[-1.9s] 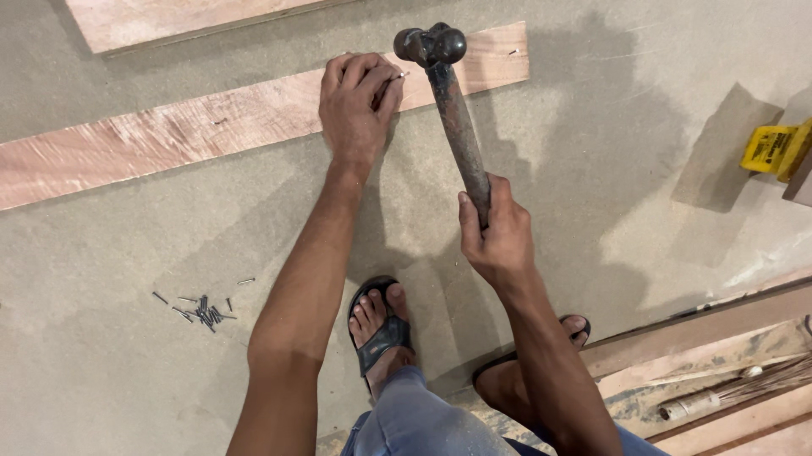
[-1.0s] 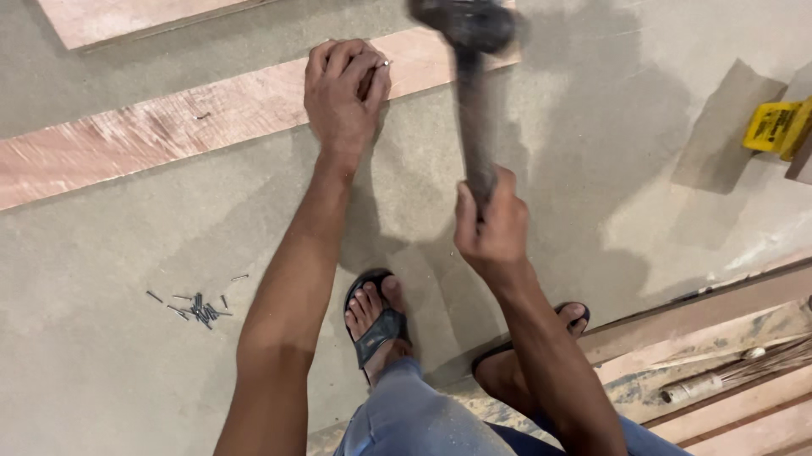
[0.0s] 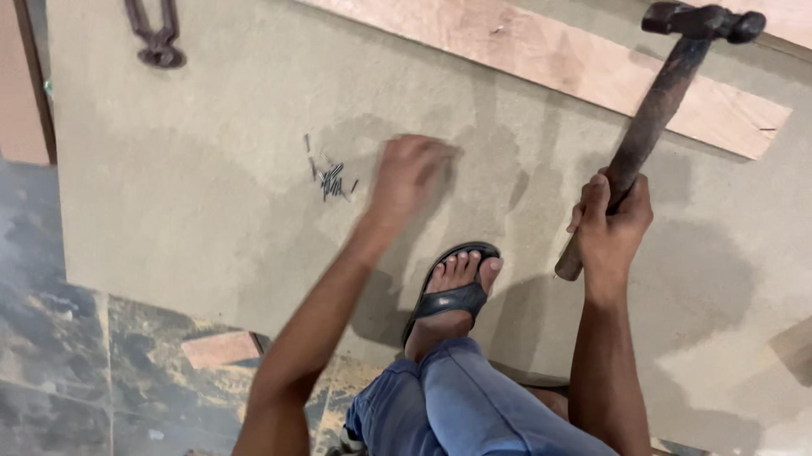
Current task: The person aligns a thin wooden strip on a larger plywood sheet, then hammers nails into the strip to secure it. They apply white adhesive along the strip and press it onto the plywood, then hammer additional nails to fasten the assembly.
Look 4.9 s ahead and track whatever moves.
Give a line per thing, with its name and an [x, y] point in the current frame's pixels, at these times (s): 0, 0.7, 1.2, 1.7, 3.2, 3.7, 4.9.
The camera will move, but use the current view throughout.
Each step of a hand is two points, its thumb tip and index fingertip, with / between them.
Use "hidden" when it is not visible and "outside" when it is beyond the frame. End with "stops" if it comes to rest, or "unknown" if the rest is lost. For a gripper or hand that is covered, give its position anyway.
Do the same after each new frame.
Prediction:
ball-peen hammer: [647, 124] [622, 139] [664, 170] [626, 155] [657, 164] [730, 159] [602, 136]
small steel nail: [703, 114] outside stops
small steel nail: hidden [521, 124] [576, 59] [582, 59] [766, 119] stops
left hand: [445, 168]/[452, 155] [519, 137]/[515, 122] [566, 64]/[568, 62] [574, 66]/[571, 57] [562, 111]/[602, 32] [654, 170]/[679, 140] [345, 174]/[337, 162]
right hand: [601, 175]/[601, 177] [587, 182]/[587, 189] [620, 203]/[617, 208] [596, 200]/[598, 201] [613, 202]/[617, 206] [664, 197]/[662, 200] [566, 181]/[568, 184]

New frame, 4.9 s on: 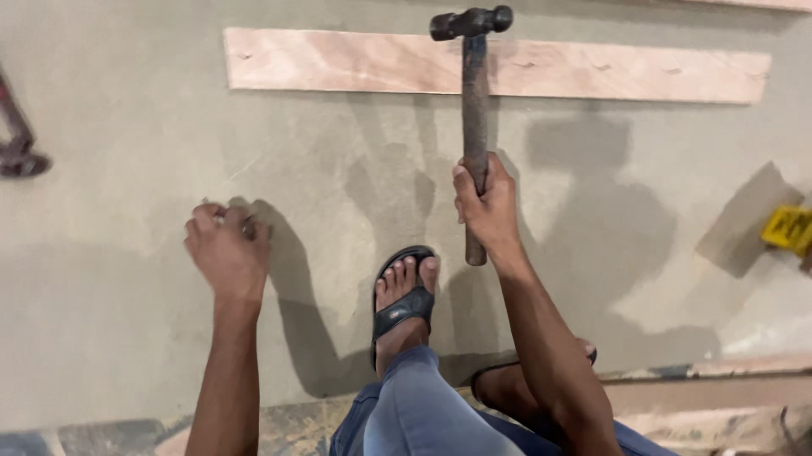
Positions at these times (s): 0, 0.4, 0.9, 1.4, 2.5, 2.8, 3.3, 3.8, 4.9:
ball-peen hammer: [475, 120] [513, 145] [521, 151] [507, 144] [488, 125] [537, 150] [522, 112] [467, 101] [450, 114]
small steel nail: hidden hidden [429, 90] [442, 53] stops
left hand: [259, 225]/[247, 216] [341, 163]/[334, 160] [418, 95]/[417, 86] [432, 60]/[432, 59] [434, 71]/[433, 60] [403, 73]/[415, 23] [402, 165]/[405, 146] [322, 209]/[321, 192] [256, 219]/[256, 210]
right hand: [458, 169]/[463, 172] [489, 186]/[493, 184] [497, 189]/[500, 188] [491, 188]/[490, 190] [494, 180]/[509, 165] [501, 181]/[520, 169] [498, 161]/[503, 159] [455, 157]/[456, 158] [442, 164]/[445, 163]

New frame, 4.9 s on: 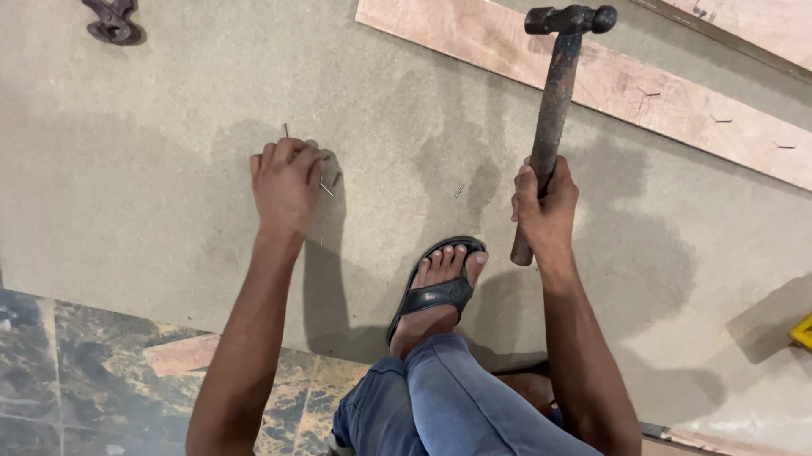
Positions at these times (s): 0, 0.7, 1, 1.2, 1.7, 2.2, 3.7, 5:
ball-peen hammer: [551, 120] [534, 137] [536, 137] [535, 138] [574, 140] [575, 150] [521, 93] [548, 114]
small steel nail: hidden hidden hidden [312, 177] [449, 64] [469, 25] [469, 29] [472, 22]
left hand: [317, 164]/[320, 154] [296, 176]/[296, 167] [319, 196]/[323, 178] [327, 188]/[327, 177] [442, 77]/[445, 59] [464, 30]/[460, 27] [468, 35]/[463, 28] [478, 28]/[479, 16]
right hand: [524, 167]/[526, 168] [511, 183]/[513, 182] [513, 183]/[514, 182] [514, 186]/[515, 184] [544, 179]/[543, 180] [547, 189]/[548, 188] [520, 154]/[536, 143] [534, 161]/[540, 158]

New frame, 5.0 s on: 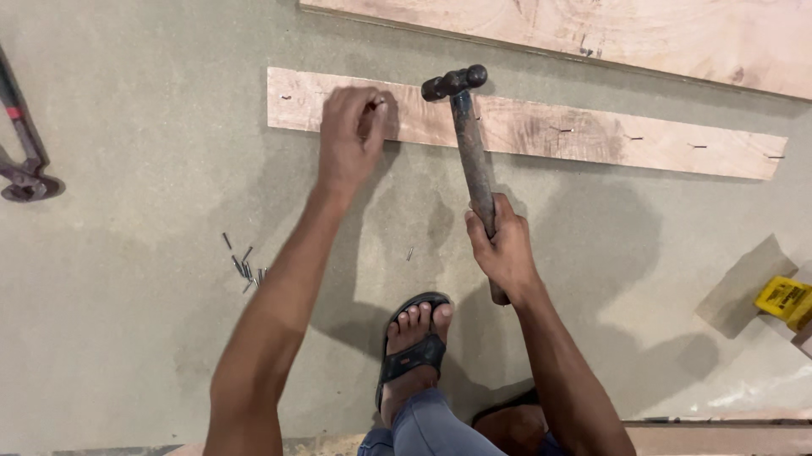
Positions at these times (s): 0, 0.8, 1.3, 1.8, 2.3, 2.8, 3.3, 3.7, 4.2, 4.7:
ball-peen hammer: [473, 165] [451, 170] [451, 170] [455, 167] [440, 160] [442, 162] [525, 194] [484, 138] [616, 238] [562, 307]
thin wooden strip: [535, 129] [535, 129] [535, 129] [535, 129] [535, 129] [535, 129] [535, 129] [535, 129] [497, 133] [566, 189]
small steel nail: [379, 100] [375, 116] [380, 106] [384, 108] [385, 110] [386, 109] hidden hidden hidden hidden
left hand: [387, 104]/[384, 93] [375, 120]/[375, 112] [381, 109]/[378, 102] [385, 112]/[378, 104] [388, 113]/[379, 103] [387, 111]/[380, 104] [421, 117]/[334, 68] [426, 112]/[350, 66] [400, 161]/[385, 91] [461, 180]/[441, 156]
right hand: [471, 211]/[477, 205] [458, 220]/[481, 204] [458, 217]/[477, 205] [462, 216]/[478, 207] [458, 211]/[475, 196] [463, 212]/[482, 195] [498, 233]/[514, 217] [484, 196]/[503, 180] [666, 276]/[679, 247] [617, 314]/[638, 304]

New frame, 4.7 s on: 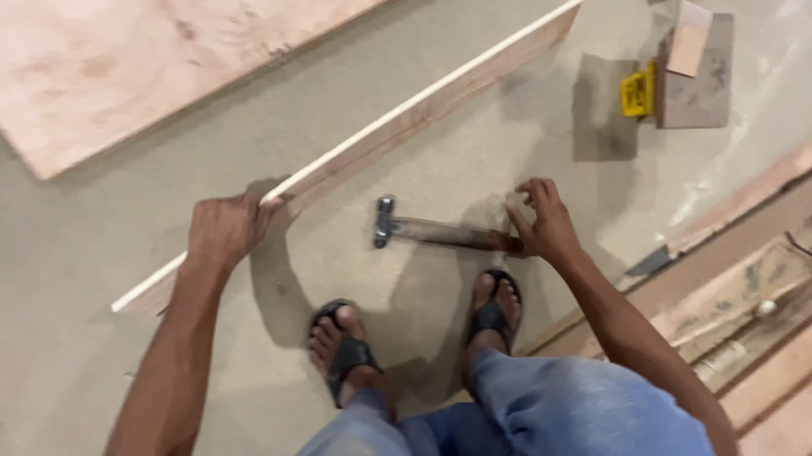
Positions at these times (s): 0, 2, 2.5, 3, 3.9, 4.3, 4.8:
thin wooden strip: [362, 149] [413, 154] [413, 154] [413, 154] [413, 154] [414, 146] [414, 146]
flat brown cover board: [697, 79] [697, 79] [697, 79] [635, 117] [674, 174] stops
small rectangular wood piece: [689, 39] [689, 39] [649, 74] [616, 103] [673, 142] stops
left hand: [281, 203]/[260, 196] [321, 138]/[307, 122] [316, 123]/[306, 85] [564, 179]/[564, 133] [462, 169]/[470, 128] [424, 173]/[405, 112] [425, 171]/[404, 115]

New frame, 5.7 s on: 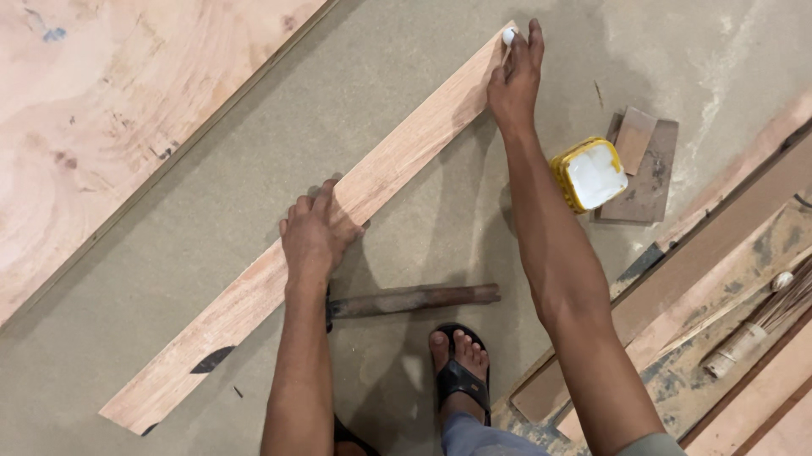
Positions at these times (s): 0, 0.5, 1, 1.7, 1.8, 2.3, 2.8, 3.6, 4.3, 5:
thin wooden strip: [327, 218] [332, 218] [331, 225] [328, 232] [329, 227] [331, 215] [333, 218] [331, 221] [332, 225] [328, 236]
left hand: [363, 235]/[334, 179] [368, 233]/[337, 175] [369, 230]/[339, 169] [372, 227]/[338, 169] [371, 229]/[336, 173] [365, 230]/[328, 178] [360, 232]/[327, 184] [365, 234]/[332, 178] [368, 229]/[332, 169] [358, 243]/[320, 188]
right hand: [501, 50]/outside [467, 97]/[457, 33] [401, 153]/[397, 89] [481, 212]/[492, 166] [534, 210]/[565, 167] [554, 222]/[584, 190] [553, 212]/[577, 172] [489, 90]/[510, 25] [395, 192]/[412, 126] [541, 218]/[570, 181]

